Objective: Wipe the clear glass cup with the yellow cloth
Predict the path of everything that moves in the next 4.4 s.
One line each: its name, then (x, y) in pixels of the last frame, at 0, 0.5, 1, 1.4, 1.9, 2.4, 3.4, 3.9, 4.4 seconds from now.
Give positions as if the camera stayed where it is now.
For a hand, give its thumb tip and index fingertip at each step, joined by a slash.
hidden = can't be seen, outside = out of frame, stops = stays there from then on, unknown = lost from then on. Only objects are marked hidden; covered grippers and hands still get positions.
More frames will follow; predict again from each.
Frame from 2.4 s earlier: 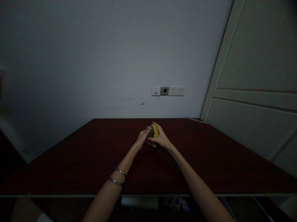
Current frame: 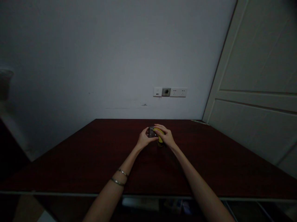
clear glass cup: (151, 133) (153, 134) (155, 137) (152, 136) (156, 137) (156, 136) (153, 133) (152, 134) (151, 136)
left hand: (158, 138)/(152, 128) (158, 141)/(152, 129) (159, 145)/(155, 130) (157, 140)/(154, 132) (161, 144)/(159, 134) (161, 142)/(158, 133) (157, 135)/(156, 133) (154, 135)/(156, 135) (147, 128)/(155, 135)
right hand: (157, 131)/(154, 128) (157, 130)/(154, 127) (156, 131)/(154, 126) (152, 134)/(149, 131) (157, 130)/(153, 131) (158, 128)/(155, 127) (157, 131)/(153, 128) (157, 129)/(155, 124) (157, 130)/(155, 125)

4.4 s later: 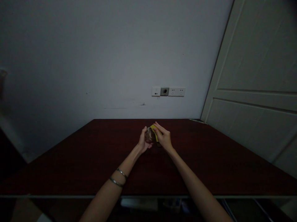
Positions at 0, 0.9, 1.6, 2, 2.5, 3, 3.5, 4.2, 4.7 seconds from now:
yellow cloth: (155, 133) (152, 134) (150, 137) (148, 141) (146, 140) (149, 134) (158, 143) (149, 142) (147, 140)
left hand: (146, 128)/(154, 135) (140, 129)/(150, 135) (140, 132)/(148, 139) (142, 132)/(149, 137) (144, 132)/(149, 136) unknown
right hand: (155, 129)/(153, 124) (153, 137)/(149, 131) (151, 141)/(148, 135) (149, 145)/(146, 138) (146, 146)/(143, 138) (150, 134)/(147, 130) (155, 131)/(153, 130) (151, 144)/(148, 138) (147, 145)/(143, 138)

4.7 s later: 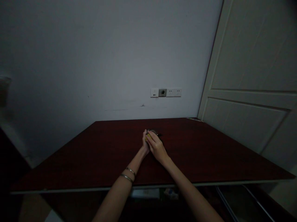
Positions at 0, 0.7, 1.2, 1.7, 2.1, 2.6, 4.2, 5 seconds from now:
clear glass cup: (148, 136) (152, 138) (151, 137) (148, 135) (149, 135) hidden (149, 135) (153, 138)
yellow cloth: (148, 138) (156, 138) (160, 140) (154, 140) (155, 139) (156, 137) (153, 138) (154, 131)
right hand: (148, 142)/(144, 136) (154, 129)/(151, 128) (157, 128)/(156, 127) (155, 137)/(152, 132) (156, 140)/(153, 134) (156, 140)/(154, 132) (155, 142)/(149, 140) (155, 133)/(151, 130)

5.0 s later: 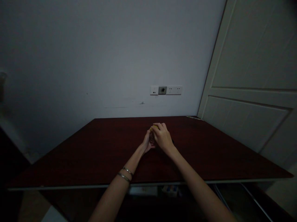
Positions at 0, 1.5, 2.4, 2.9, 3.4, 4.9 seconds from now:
left hand: (150, 129)/(155, 136) (143, 127)/(154, 134) (147, 128)/(154, 134) stops
right hand: (154, 131)/(150, 128) (157, 136)/(154, 135) (153, 138)/(149, 134) (156, 136)/(151, 130) (157, 136)/(152, 130) (156, 139)/(152, 133)

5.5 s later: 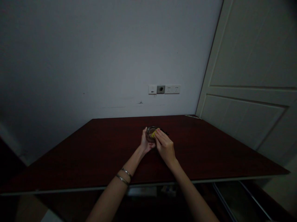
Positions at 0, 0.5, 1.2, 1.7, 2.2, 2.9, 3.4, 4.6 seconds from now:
yellow cloth: (155, 134) (155, 135) (161, 139) (162, 128) (156, 129) (154, 132) (159, 135) (161, 130)
right hand: (157, 140)/(152, 134) (156, 142)/(151, 135) (164, 129)/(164, 126) (165, 118)/(165, 116) (158, 118)/(158, 118) (153, 123)/(151, 121) (155, 125)/(155, 126) (159, 123)/(157, 124)

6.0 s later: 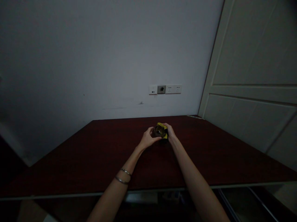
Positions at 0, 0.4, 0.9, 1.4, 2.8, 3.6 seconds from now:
clear glass cup: (158, 132) (156, 133) (153, 131) (155, 132) (152, 132) (155, 132)
yellow cloth: (164, 131) (160, 132) (158, 129) (160, 132) (157, 131) (160, 130)
left hand: (161, 139)/(156, 127) (160, 140)/(153, 129) (159, 137)/(149, 125) (158, 139)/(152, 127) (157, 134)/(149, 127) (159, 136)/(157, 128)

